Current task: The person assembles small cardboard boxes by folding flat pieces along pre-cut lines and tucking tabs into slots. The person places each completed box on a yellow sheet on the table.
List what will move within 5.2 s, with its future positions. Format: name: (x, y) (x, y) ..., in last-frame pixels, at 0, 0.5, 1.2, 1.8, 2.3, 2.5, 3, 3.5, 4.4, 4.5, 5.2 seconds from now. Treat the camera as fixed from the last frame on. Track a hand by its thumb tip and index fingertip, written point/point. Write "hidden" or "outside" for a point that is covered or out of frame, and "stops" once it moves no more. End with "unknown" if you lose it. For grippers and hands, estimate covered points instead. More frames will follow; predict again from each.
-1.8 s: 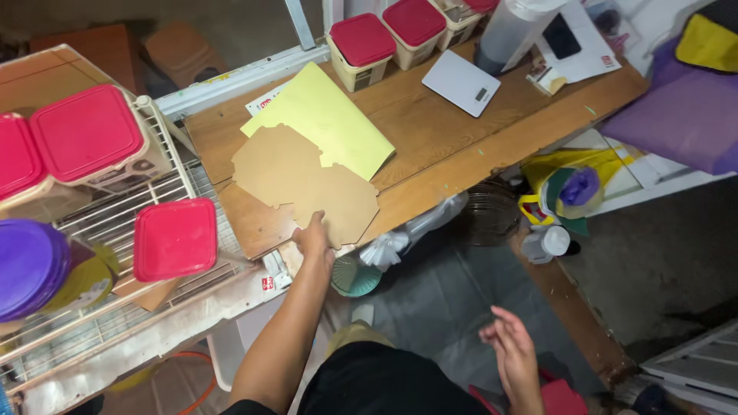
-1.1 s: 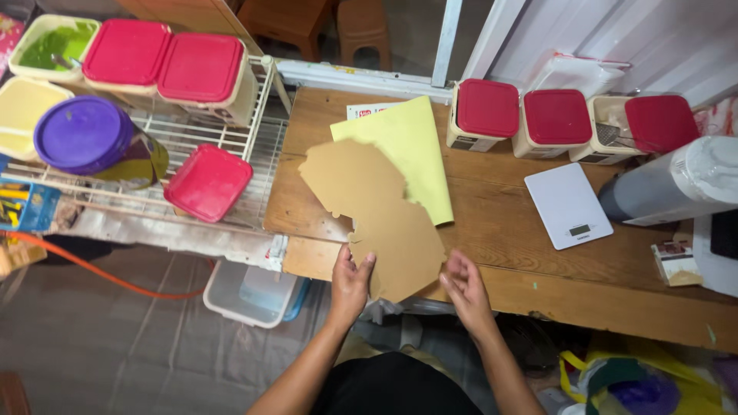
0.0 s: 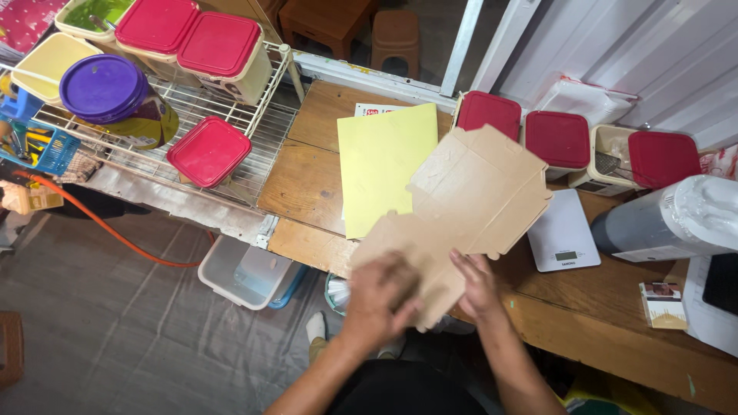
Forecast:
stack of flat cardboard box blanks: (450, 221) (397, 236) (387, 215) (509, 291) (440, 204) (421, 190) (420, 200) (455, 200) (446, 223) (431, 231) (421, 217)
yellow sheet: (386, 165) (386, 165) (386, 165) (372, 157) (364, 150) stops
left hand: (424, 301)/(415, 267) (379, 266)/(378, 253) (349, 260)/(350, 253) (402, 240)/(426, 206) (329, 199)/(340, 182) (366, 197)/(372, 183) (387, 222)/(385, 221) (447, 262)/(424, 240) (422, 247)/(425, 243) (422, 251)/(416, 250) (407, 246)/(407, 226)
right hand: (452, 249)/(449, 243) (433, 273)/(419, 253) (394, 257)/(388, 263) (492, 308)/(483, 303) (447, 231)/(450, 228) (432, 215)/(439, 210) (420, 246)/(435, 243) (455, 231)/(458, 240) (459, 221)/(454, 220) (450, 223)/(442, 223) (440, 234)/(429, 239)

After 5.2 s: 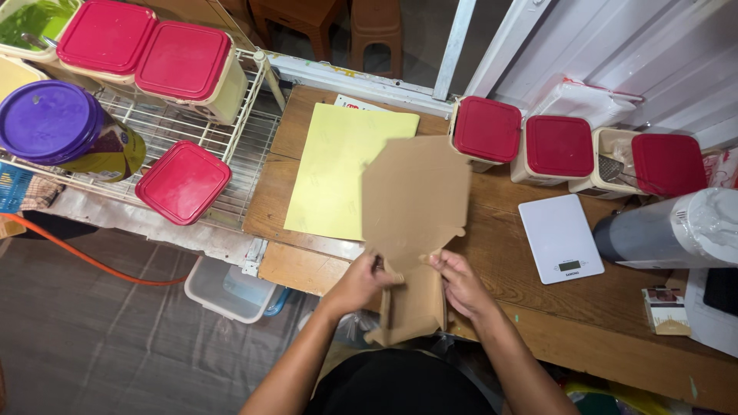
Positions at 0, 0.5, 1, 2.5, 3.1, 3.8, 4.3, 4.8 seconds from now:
stack of flat cardboard box blanks: (414, 239) (419, 242) (422, 246) (415, 272) (441, 286) (419, 292) (446, 232) (359, 190)
left hand: (400, 275)/(399, 250) (385, 240)/(383, 241) (392, 247)/(389, 254) (404, 241)/(404, 236) (385, 222)/(420, 211) (400, 212)/(403, 214) (388, 253)/(403, 269) (362, 226)/(361, 231)
right hand: (434, 255)/(423, 259) (431, 268)/(420, 272) (435, 253)/(424, 252) (468, 235)/(434, 221) (467, 231)/(452, 251) (475, 233)/(437, 214) (525, 153)/(496, 148) (432, 222)/(391, 228)

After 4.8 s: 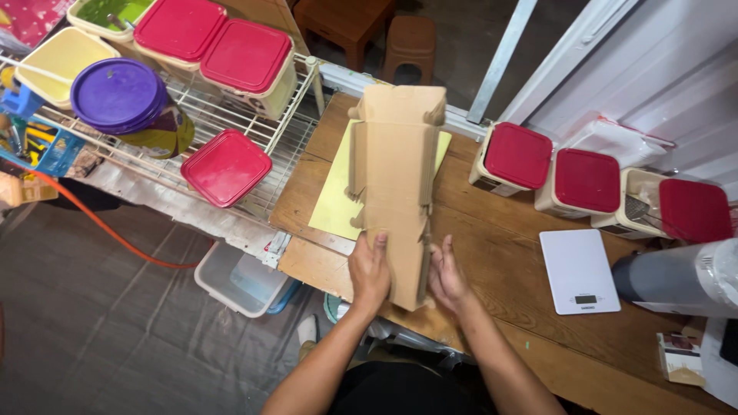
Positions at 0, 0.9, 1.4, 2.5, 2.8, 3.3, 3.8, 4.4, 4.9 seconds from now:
stack of flat cardboard box blanks: (395, 194) (449, 246) (460, 250) (367, 211) stops
small folding cardboard box: hidden hidden hidden (396, 174) (394, 185) (361, 192) (311, 206) (310, 234) (317, 244)
left hand: (384, 232)/(380, 238) (440, 278)/(420, 288) (432, 295)/(425, 277) (302, 233)/(294, 228) (288, 227)/(278, 226) (262, 230)/(292, 210) (313, 239)/(304, 208) (269, 283)/(277, 268) (258, 282)/(270, 267)
right hand: (450, 236)/(408, 239) (446, 286)/(467, 271) (473, 292)/(472, 292) (329, 237)/(333, 226) (321, 237)/(320, 225) (325, 242)/(318, 226) (337, 266)/(335, 249) (322, 279)/(317, 286) (319, 280)/(313, 289)

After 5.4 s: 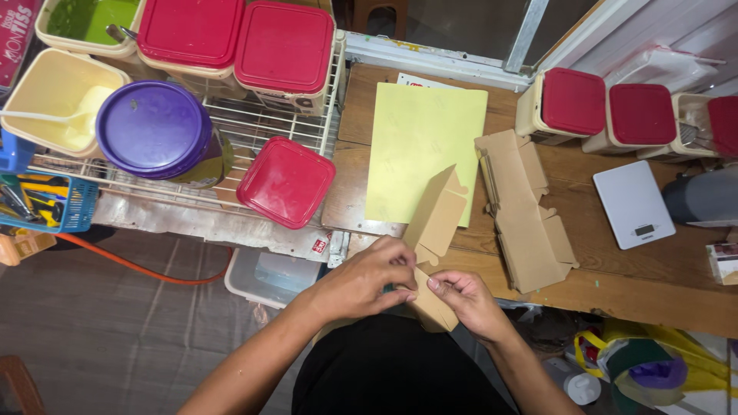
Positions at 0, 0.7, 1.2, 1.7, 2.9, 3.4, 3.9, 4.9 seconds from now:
small folding cardboard box: (435, 248) (431, 229) (420, 243) (394, 301) (392, 241) (422, 219) (441, 188) (439, 182)
left hand: (412, 305)/(412, 288) (436, 271)/(387, 198) (396, 256)/(372, 190) (385, 281)/(401, 258) (377, 275)/(387, 232) (393, 244)/(387, 232) (417, 241)/(411, 219) (406, 292)/(406, 256)
right hand: (433, 283)/(423, 288) (456, 244)/(435, 222) (411, 271)/(408, 270) (398, 287)/(391, 292) (416, 239)/(416, 219) (433, 231)/(434, 208) (458, 224)/(454, 201) (431, 215)/(421, 201)

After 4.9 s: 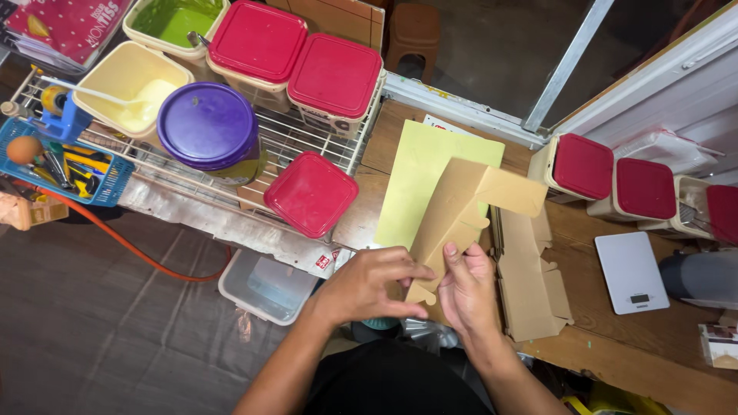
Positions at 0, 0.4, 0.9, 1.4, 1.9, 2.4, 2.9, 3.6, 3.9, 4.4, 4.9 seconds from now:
small folding cardboard box: (467, 217) (461, 221) (465, 233) (458, 231) (453, 249) (428, 290) (429, 301) (406, 304) (402, 308) (402, 309) (429, 270)
left hand: (423, 314)/(428, 279) (390, 303)/(399, 274) (381, 248)/(374, 238) (393, 257)/(390, 239) (391, 292)/(401, 232) (425, 294)/(412, 266) (405, 325)/(415, 306) (370, 326)/(378, 314) (365, 328)/(370, 318) (364, 324)/(368, 317) (418, 345)/(402, 245)
right hand: (455, 246)/(446, 233) (440, 244)/(438, 224) (412, 252)/(404, 238) (419, 255)/(409, 241) (430, 267)/(419, 244) (442, 314)/(430, 303) (427, 322)/(416, 317) (405, 319)/(396, 325) (400, 321)/(392, 331) (398, 322)/(387, 321) (435, 280)/(419, 271)

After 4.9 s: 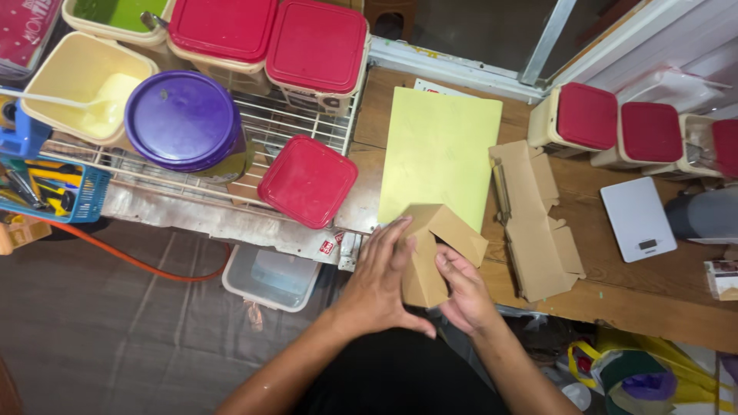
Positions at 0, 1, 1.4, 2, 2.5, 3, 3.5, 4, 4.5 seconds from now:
small folding cardboard box: (436, 251) (440, 268) (418, 279) (415, 272) (423, 284) (432, 292) (486, 267) (552, 218) (610, 253)
left hand: (434, 329)/(408, 233) (427, 315)/(398, 214) (400, 305)/(392, 223) (390, 308)/(392, 238) (395, 295)/(401, 275) (432, 299)/(423, 270) (468, 282)/(484, 253) (528, 253)/(523, 249) (576, 276)/(578, 267)
right hand: (442, 259)/(424, 252) (434, 260)/(439, 269) (422, 260)/(421, 259) (398, 295)/(399, 292) (410, 297)/(410, 297) (433, 302)/(426, 298) (501, 239)/(498, 221) (543, 250)/(532, 232) (573, 282)/(566, 264)

